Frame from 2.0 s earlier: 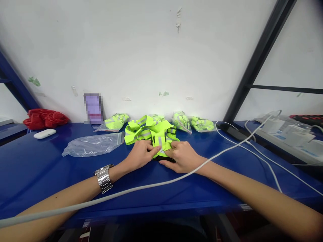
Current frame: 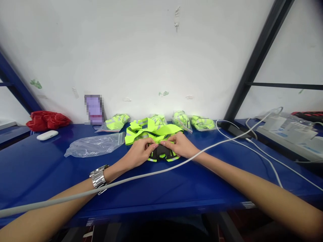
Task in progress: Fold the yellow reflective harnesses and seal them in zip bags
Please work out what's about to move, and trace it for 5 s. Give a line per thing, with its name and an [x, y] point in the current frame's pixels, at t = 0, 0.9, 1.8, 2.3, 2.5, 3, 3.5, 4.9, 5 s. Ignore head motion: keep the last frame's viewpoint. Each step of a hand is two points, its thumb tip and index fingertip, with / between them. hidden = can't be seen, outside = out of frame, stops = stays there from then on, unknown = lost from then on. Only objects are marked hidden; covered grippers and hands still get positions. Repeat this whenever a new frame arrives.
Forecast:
left hand: [158, 144]/[155, 149] [158, 158]/[157, 147] [156, 141]/[142, 152] [154, 145]/[154, 144] [153, 144]/[152, 140] [153, 141]/[149, 146] [153, 145]/[149, 142] [160, 164]/[158, 148] [159, 162]/[156, 147]
right hand: [161, 142]/[172, 151] [167, 155]/[166, 143] [164, 141]/[178, 146] [164, 142]/[181, 150] [164, 139]/[180, 149] [169, 137]/[174, 132] [166, 141]/[172, 148] [166, 141]/[164, 144] [165, 149]/[161, 146]

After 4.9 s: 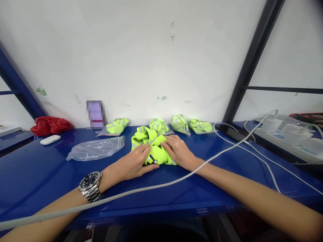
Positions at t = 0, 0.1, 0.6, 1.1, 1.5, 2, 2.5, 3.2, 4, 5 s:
yellow reflective harness: [153, 147] [153, 147] [154, 148] [159, 152] [159, 151] [156, 149] [156, 149] [154, 149] [162, 151] [158, 151]
left hand: [157, 167]/[155, 151] [156, 165]/[154, 151] [152, 155]/[153, 155] [152, 149]/[155, 145] [150, 150]/[154, 149] [146, 149]/[153, 145] [153, 164]/[156, 146] [153, 160]/[154, 149] [149, 147]/[155, 144] [156, 158]/[155, 143]
right hand: [163, 144]/[162, 148] [161, 153]/[159, 150] [158, 156]/[171, 159] [157, 145]/[169, 151] [162, 140]/[165, 147] [161, 164]/[158, 148] [160, 156]/[161, 150] [161, 156]/[159, 152] [162, 146]/[171, 147] [157, 154]/[166, 155]

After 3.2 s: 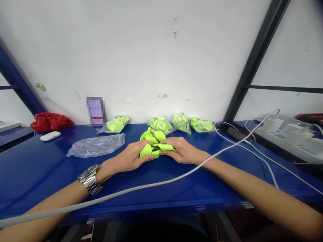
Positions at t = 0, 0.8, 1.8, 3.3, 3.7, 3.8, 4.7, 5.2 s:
yellow reflective harness: [155, 145] [163, 148] [159, 148] [170, 133] [166, 134] [166, 136] [164, 141] [166, 138]
left hand: [154, 156]/[155, 146] [150, 143]/[157, 141] [158, 154]/[157, 140] [170, 137]/[165, 116] [158, 121]/[161, 119] [154, 117]/[158, 119] [153, 119]/[158, 122] [154, 127]/[164, 124]
right hand: [163, 153]/[160, 149] [164, 143]/[172, 144] [159, 150]/[167, 152] [166, 135]/[166, 127] [165, 139]/[165, 122] [164, 142]/[166, 122] [169, 147]/[166, 127] [169, 141]/[168, 122]

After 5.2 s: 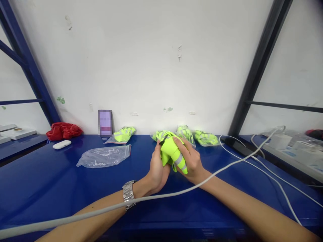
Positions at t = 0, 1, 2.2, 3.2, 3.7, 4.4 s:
yellow reflective harness: [173, 153] [174, 148] [177, 153] [180, 155] [180, 155] [181, 162]
clear plastic zip bag: [104, 157] [104, 157] [104, 157] [114, 162] [120, 165] [142, 143]
left hand: [161, 141]/[170, 138] [180, 157]/[175, 142] [152, 154]/[152, 137] unknown
right hand: [175, 156]/[175, 138] [178, 151]/[177, 131] [174, 154]/[171, 147] [176, 153]/[173, 151] [177, 153]/[173, 149] [176, 164]/[175, 161]

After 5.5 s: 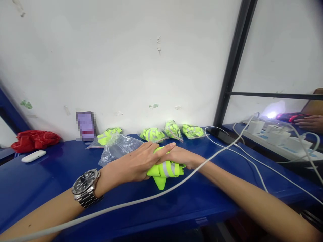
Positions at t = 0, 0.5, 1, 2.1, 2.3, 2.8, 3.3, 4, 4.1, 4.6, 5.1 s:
yellow reflective harness: [165, 168] [164, 164] [164, 166] [164, 161] [165, 162] [162, 163] [164, 162] [162, 166] [162, 166] [160, 167] [158, 168]
clear plastic zip bag: [124, 151] [128, 152] [128, 150] [124, 149] [126, 149] [127, 148] [130, 150] [132, 152] [132, 152] [133, 157] [132, 156]
left hand: [150, 169]/[171, 145] [157, 168]/[164, 145] [153, 163]/[164, 148] [149, 164]/[155, 144] [148, 163]/[156, 147] [147, 160]/[157, 148] [151, 160]/[160, 144] [156, 167]/[160, 149] [153, 165]/[161, 148] [162, 170]/[162, 149] [160, 169]/[161, 149]
right hand: [156, 162]/[156, 160] [155, 157]/[163, 158] [155, 162]/[166, 162] [158, 153]/[161, 155] [164, 162]/[161, 158] [156, 161]/[159, 158] [157, 156]/[159, 153] [155, 168]/[157, 159] [153, 167]/[158, 160] [152, 165]/[155, 161] [159, 171]/[157, 165]

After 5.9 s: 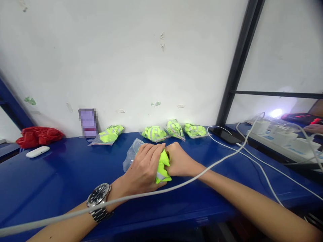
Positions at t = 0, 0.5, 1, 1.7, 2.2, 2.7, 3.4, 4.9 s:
yellow reflective harness: [161, 167] [158, 166] [151, 158] [145, 157] [142, 158] [150, 160] [154, 142] [155, 144]
clear plastic zip bag: [137, 157] [136, 155] [141, 156] [143, 157] [144, 158] [154, 161] [156, 142] [155, 140]
left hand: [170, 179]/[167, 146] [164, 172]/[166, 144] [166, 170]/[177, 146] [164, 165]/[162, 136] [163, 175]/[168, 137] [152, 170]/[156, 152] [159, 153]/[148, 129] [144, 131]/[140, 132]
right hand: [165, 168]/[166, 167] [155, 169]/[157, 169] [162, 166]/[160, 162] [155, 167]/[158, 168] [155, 164]/[154, 159] [157, 166]/[166, 174] [164, 145]/[160, 144] [167, 132]/[168, 129]

